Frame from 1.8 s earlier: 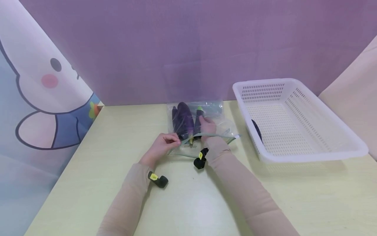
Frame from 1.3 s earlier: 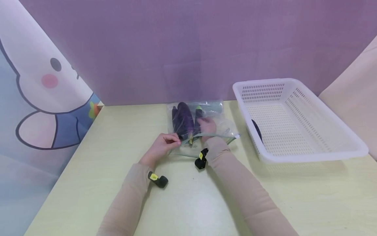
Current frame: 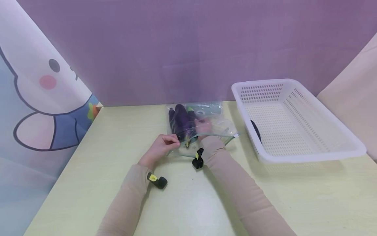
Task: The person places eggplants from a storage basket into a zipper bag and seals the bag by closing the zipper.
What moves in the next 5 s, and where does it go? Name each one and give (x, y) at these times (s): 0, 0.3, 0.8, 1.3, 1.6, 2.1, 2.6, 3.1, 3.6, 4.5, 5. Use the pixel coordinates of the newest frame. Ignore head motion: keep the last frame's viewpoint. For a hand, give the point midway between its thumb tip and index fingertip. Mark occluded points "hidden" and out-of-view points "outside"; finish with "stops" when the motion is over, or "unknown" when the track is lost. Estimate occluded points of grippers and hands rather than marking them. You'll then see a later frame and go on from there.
right hand: (195, 119) (196, 119) (196, 119) (195, 122) (194, 122) (193, 130) (197, 135) (198, 138) (198, 142) (197, 146) (201, 144)

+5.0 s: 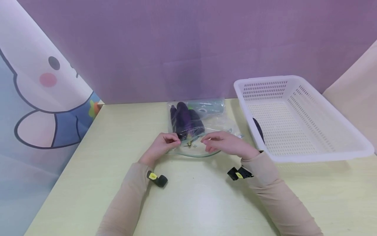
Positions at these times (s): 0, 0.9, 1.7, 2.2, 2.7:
right hand: (202, 143) (209, 136) (226, 121) (236, 110) (249, 101)

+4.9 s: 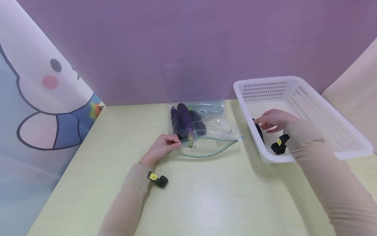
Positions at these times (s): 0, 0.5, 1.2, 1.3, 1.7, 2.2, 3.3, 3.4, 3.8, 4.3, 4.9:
slender dark eggplant with pale green stem: (259, 130) (259, 130) (259, 130) (259, 130) (259, 130) (259, 131) (260, 131) (260, 131) (260, 129) (259, 126) (260, 122)
right hand: (255, 124) (257, 128) (256, 129) (256, 129) (255, 130) (254, 131) (251, 132) (251, 132) (251, 128) (251, 123) (253, 118)

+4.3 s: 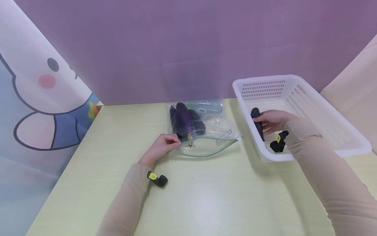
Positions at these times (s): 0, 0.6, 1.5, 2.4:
slender dark eggplant with pale green stem: (259, 125) (259, 121) (260, 115) (258, 109)
right hand: (250, 122) (253, 117) (256, 108) (255, 100)

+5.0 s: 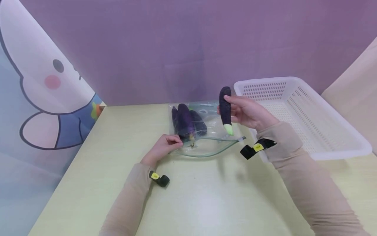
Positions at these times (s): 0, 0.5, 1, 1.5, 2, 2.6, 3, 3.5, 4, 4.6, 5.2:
slender dark eggplant with pale green stem: (226, 110) (215, 118) (207, 126) (206, 135) (208, 137) (204, 148) (199, 156) (198, 162) (197, 159) (200, 150) (201, 148)
right hand: (222, 98) (212, 107) (204, 114) (203, 123) (204, 126) (197, 136) (191, 144) (189, 152) (191, 150) (196, 141) (198, 139)

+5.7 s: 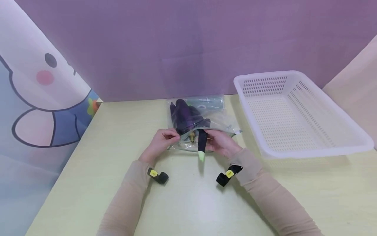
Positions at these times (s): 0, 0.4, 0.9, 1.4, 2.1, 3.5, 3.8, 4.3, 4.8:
slender dark eggplant with pale green stem: (203, 139) (205, 136) (206, 134) (208, 129) (207, 126) (204, 120) (202, 118) (200, 117) (200, 116)
right hand: (202, 131) (204, 128) (203, 128) (205, 120) (200, 123) stops

